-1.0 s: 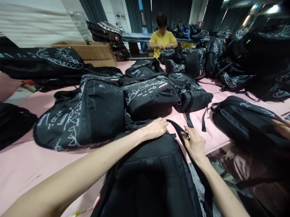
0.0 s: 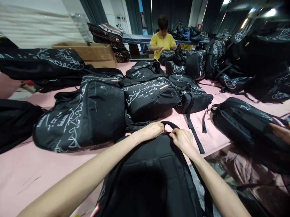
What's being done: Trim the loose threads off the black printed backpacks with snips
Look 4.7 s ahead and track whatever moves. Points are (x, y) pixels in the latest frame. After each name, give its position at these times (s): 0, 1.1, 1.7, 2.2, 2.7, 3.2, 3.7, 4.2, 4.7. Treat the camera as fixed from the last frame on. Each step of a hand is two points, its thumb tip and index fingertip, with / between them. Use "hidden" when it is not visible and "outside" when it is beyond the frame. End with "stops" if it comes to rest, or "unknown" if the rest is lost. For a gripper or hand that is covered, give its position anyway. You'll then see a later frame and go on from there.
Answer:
black printed backpack: (147, 175) (146, 177) (144, 202) outside outside outside hidden hidden hidden
small black thread snips: (168, 133) (171, 133) (193, 147) (195, 154) (201, 179) outside hidden hidden hidden
left hand: (164, 131)/(163, 133) (152, 134)/(153, 126) (106, 137)/(111, 139) (105, 138)/(107, 141) (97, 189)/(100, 177) outside unknown
right hand: (171, 134)/(173, 133) (173, 135)/(173, 132) (186, 148)/(187, 143) (189, 157)/(192, 157) (190, 181)/(196, 165) outside unknown

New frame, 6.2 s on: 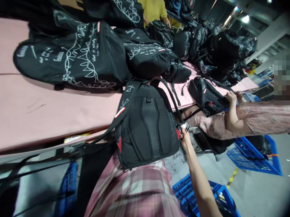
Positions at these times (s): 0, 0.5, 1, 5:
right hand: (181, 127)/(180, 128) (186, 120)/(183, 123) (185, 123)/(184, 123) unknown

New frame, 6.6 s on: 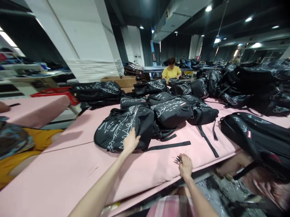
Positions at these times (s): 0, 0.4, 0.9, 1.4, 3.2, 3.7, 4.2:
black printed backpack: (125, 129) (115, 186) (117, 198) (122, 191) (107, 170) outside (134, 214)
small black thread snips: (179, 160) (186, 158) outside outside (180, 144) outside (156, 206)
left hand: (138, 136)/(133, 129) outside outside outside (44, 195)/(35, 211) unknown
right hand: (183, 163)/(180, 156) (182, 155)/(180, 156) outside/(164, 216) outside (168, 155)/(165, 150) outside (159, 207)/(155, 200)

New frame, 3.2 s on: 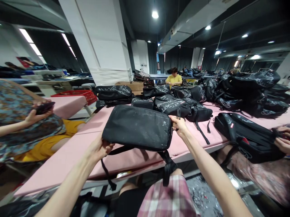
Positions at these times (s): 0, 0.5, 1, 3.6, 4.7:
black printed backpack: (138, 128) (148, 170) (148, 169) stops
small black thread snips: (178, 118) (174, 183) (161, 165) (179, 135) (179, 135)
right hand: (171, 118)/(170, 118) (169, 185)/(170, 195) (163, 166)/(160, 163) (167, 153)/(165, 155) (171, 186)/(173, 185)

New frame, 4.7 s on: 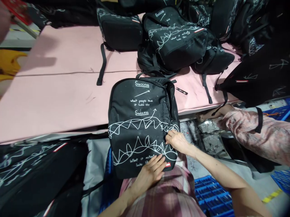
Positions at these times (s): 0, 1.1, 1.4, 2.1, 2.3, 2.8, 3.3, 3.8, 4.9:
black printed backpack: (143, 127) (146, 125) (151, 130) (159, 138) (158, 138) (141, 138) (152, 150) (142, 168) (134, 170)
small black thread snips: (182, 91) (182, 91) (182, 91) (182, 91) (182, 91) (183, 90) (192, 97) (185, 137) (137, 172)
left hand: (162, 170)/(168, 164) (134, 142)/(135, 134) (114, 112)/(117, 117) (130, 117)/(118, 124) (131, 116)/(121, 123) (127, 110)/(110, 121) (132, 144)/(136, 138) (135, 164)/(140, 154) (121, 161)/(123, 163)
right hand: (167, 142)/(169, 142) (181, 110)/(179, 114) (183, 109)/(183, 113) (190, 107)/(191, 113) (189, 109)/(189, 113) (186, 93)/(187, 90) (191, 97)/(193, 99) (187, 129)/(181, 125) (151, 167)/(145, 163)

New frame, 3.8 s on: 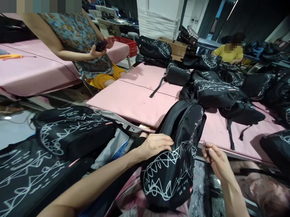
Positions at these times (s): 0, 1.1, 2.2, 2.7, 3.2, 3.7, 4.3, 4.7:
black printed backpack: (173, 156) (166, 155) (159, 143) (162, 140) (164, 138) (165, 140) (165, 141) (167, 148)
small black thread snips: (207, 149) (172, 154) (195, 141) (197, 129) (200, 131) stops
left hand: (171, 150)/(174, 147) (161, 145)/(162, 147) (146, 112)/(144, 111) unknown
right hand: (208, 149)/(203, 145) (178, 159)/(177, 153) (196, 143)/(195, 142) (198, 129)/(198, 129) (182, 143)/(181, 139) (181, 157)/(178, 151) (182, 159)/(178, 152) (182, 135)/(179, 132)

